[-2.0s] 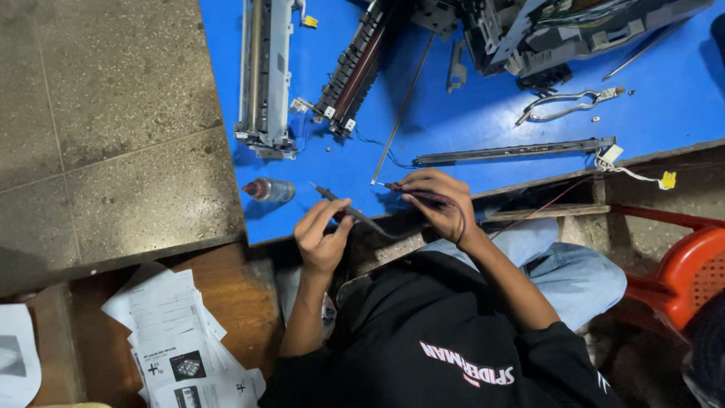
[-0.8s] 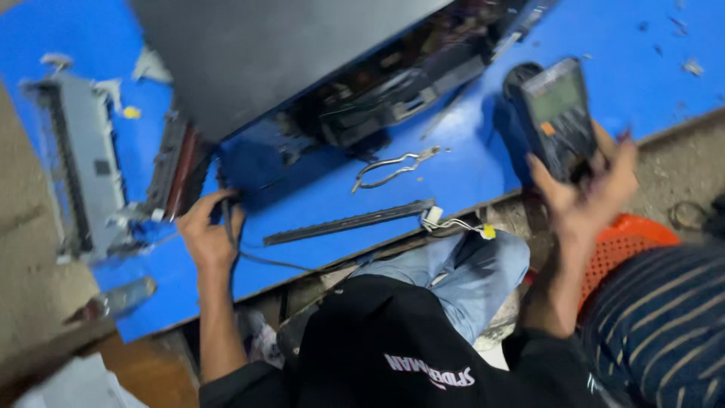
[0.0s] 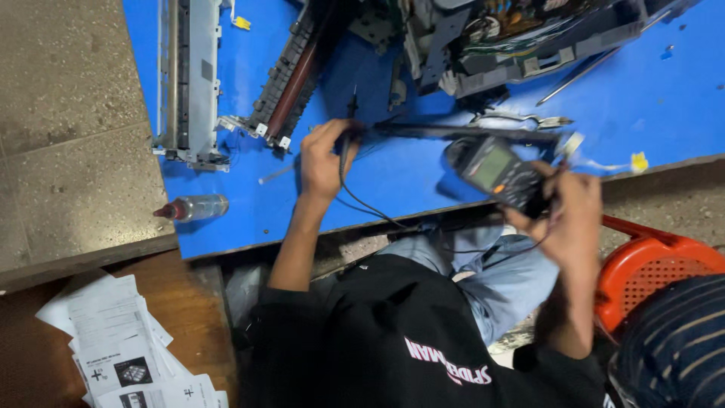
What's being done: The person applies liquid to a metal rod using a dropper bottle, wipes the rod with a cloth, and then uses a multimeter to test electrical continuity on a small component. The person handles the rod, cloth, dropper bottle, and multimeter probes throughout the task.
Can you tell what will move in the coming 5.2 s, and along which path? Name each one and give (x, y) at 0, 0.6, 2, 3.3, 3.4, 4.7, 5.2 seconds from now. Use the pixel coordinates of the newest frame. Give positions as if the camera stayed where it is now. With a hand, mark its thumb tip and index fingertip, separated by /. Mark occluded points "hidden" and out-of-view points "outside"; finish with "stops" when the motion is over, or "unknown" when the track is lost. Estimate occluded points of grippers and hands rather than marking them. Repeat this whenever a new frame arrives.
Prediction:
digital multimeter: (503, 177) (430, 179) (420, 151) stops
black test probe: (348, 130) (312, 172) (311, 200) (315, 202) (314, 202) (315, 207) (318, 207)
red test probe: (558, 181) (485, 172) (407, 225) (398, 208) stops
thin flat metal rod: (317, 159) (292, 196) (276, 211) (275, 214) stops
long black bar with wires and yellow connector: (470, 134) (403, 130) stops
left hand: (354, 142)/(355, 125) (307, 189)/(319, 167) (301, 218)/(314, 204) (327, 197)/(335, 197) (328, 198)/(335, 197) (329, 203)/(335, 202) (333, 204)/(338, 200)
right hand: (502, 212)/(550, 194) (447, 211)/(481, 180) (413, 246)/(403, 222) (376, 208)/(384, 199) stops

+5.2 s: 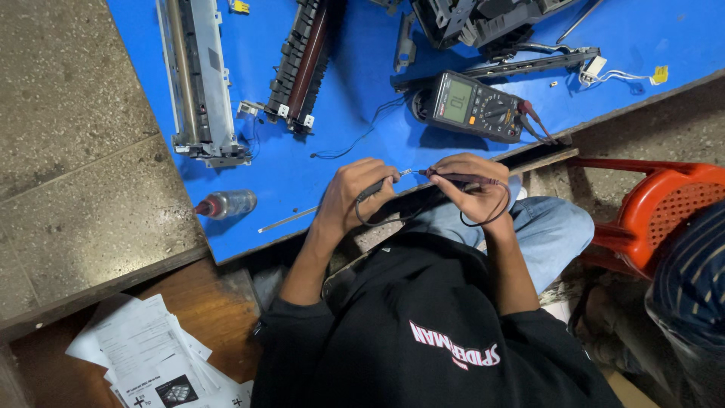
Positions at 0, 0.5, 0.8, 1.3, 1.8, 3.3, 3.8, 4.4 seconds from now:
red test probe: (459, 178) (449, 188) (450, 187) (451, 186) (449, 188) (459, 183) (457, 183) (480, 169)
left hand: (391, 181)/(394, 177) (386, 168)/(391, 167) (389, 168)/(394, 167) (391, 167)/(396, 166) (397, 168)/(399, 169) (391, 171)/(394, 171) stops
right hand: (433, 176)/(438, 171) (430, 184)/(437, 179) (429, 181)/(437, 177) (432, 181)/(436, 177) (429, 181)/(437, 178) (436, 177)/(441, 175) (436, 177)/(441, 173) (451, 170)/(462, 162)

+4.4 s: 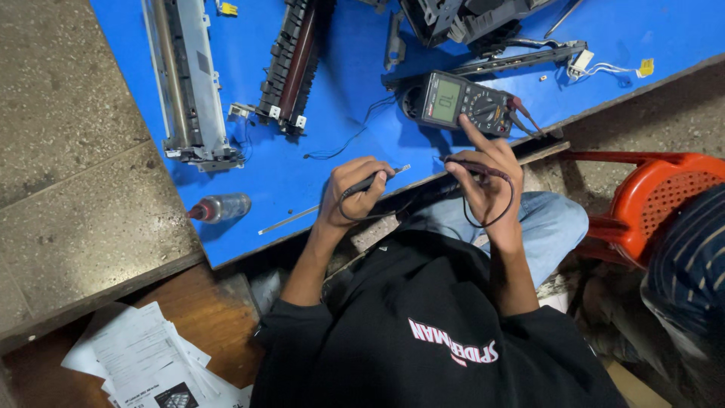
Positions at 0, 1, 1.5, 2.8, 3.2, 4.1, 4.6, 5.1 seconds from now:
red test probe: (473, 167) (479, 168) (485, 166) (479, 171) (453, 182) stops
right hand: (445, 169)/(456, 160) (447, 165)/(455, 157) (452, 166)/(458, 160) (451, 172)/(459, 164) (429, 182)/(438, 172) (428, 175)/(434, 172) stops

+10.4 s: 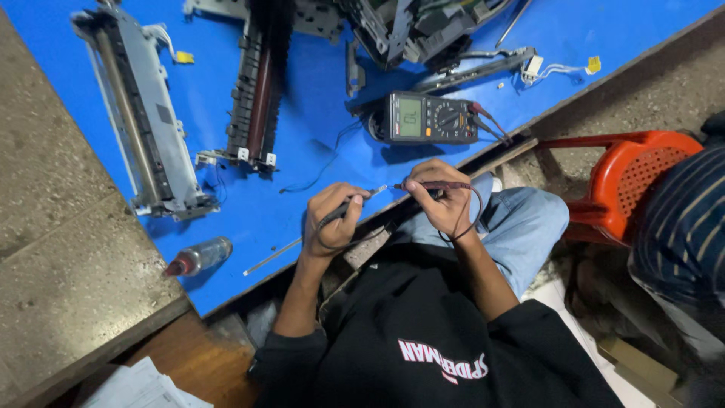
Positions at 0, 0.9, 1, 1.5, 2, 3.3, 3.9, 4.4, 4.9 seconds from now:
black test probe: (343, 210) (343, 212) (343, 212) (338, 214) (341, 208) (352, 219) (351, 215) (351, 182) (352, 179)
red test probe: (433, 185) (430, 186) (431, 186) (435, 186) (430, 187) (416, 217) stops
left hand: (359, 195)/(363, 195) (360, 196)/(364, 196) (359, 196)/(363, 196) (357, 198)/(361, 197) (356, 196)/(361, 196) (369, 207)/(370, 198) (371, 206)/(372, 196) (375, 181)/(374, 180) (375, 175)/(373, 173)
right hand: (408, 183)/(410, 184) (406, 181)/(410, 182) (407, 180)/(410, 182) (412, 179)/(415, 181) (408, 182)/(413, 183) (393, 207)/(403, 202) (392, 202)/(400, 199) stops

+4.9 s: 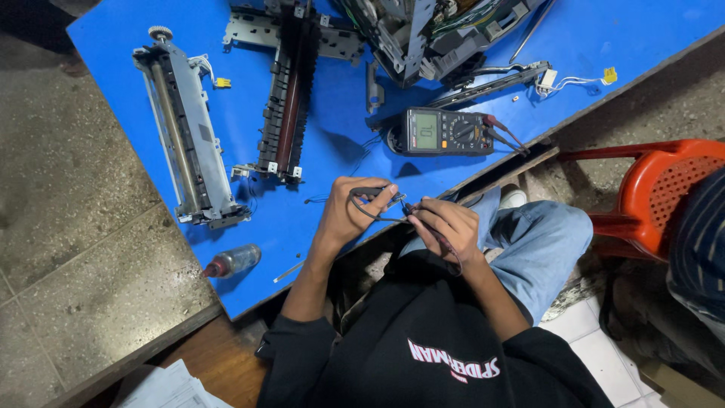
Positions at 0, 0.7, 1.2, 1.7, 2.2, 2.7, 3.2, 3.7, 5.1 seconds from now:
black test probe: (372, 192) (375, 193) (376, 193) (375, 194) (360, 203) (361, 211) stops
red test probe: (431, 228) (431, 228) (432, 229) (431, 229) (443, 218) (447, 210) stops
left hand: (394, 188)/(392, 186) (396, 190)/(393, 186) (396, 190)/(394, 187) (395, 190)/(393, 188) (382, 194)/(382, 192) (385, 201)/(386, 200) stops
right hand: (410, 214)/(416, 211) (411, 215)/(417, 210) (411, 214)/(417, 209) (411, 216)/(417, 210) (421, 210)/(426, 207) (425, 203)/(428, 200) stops

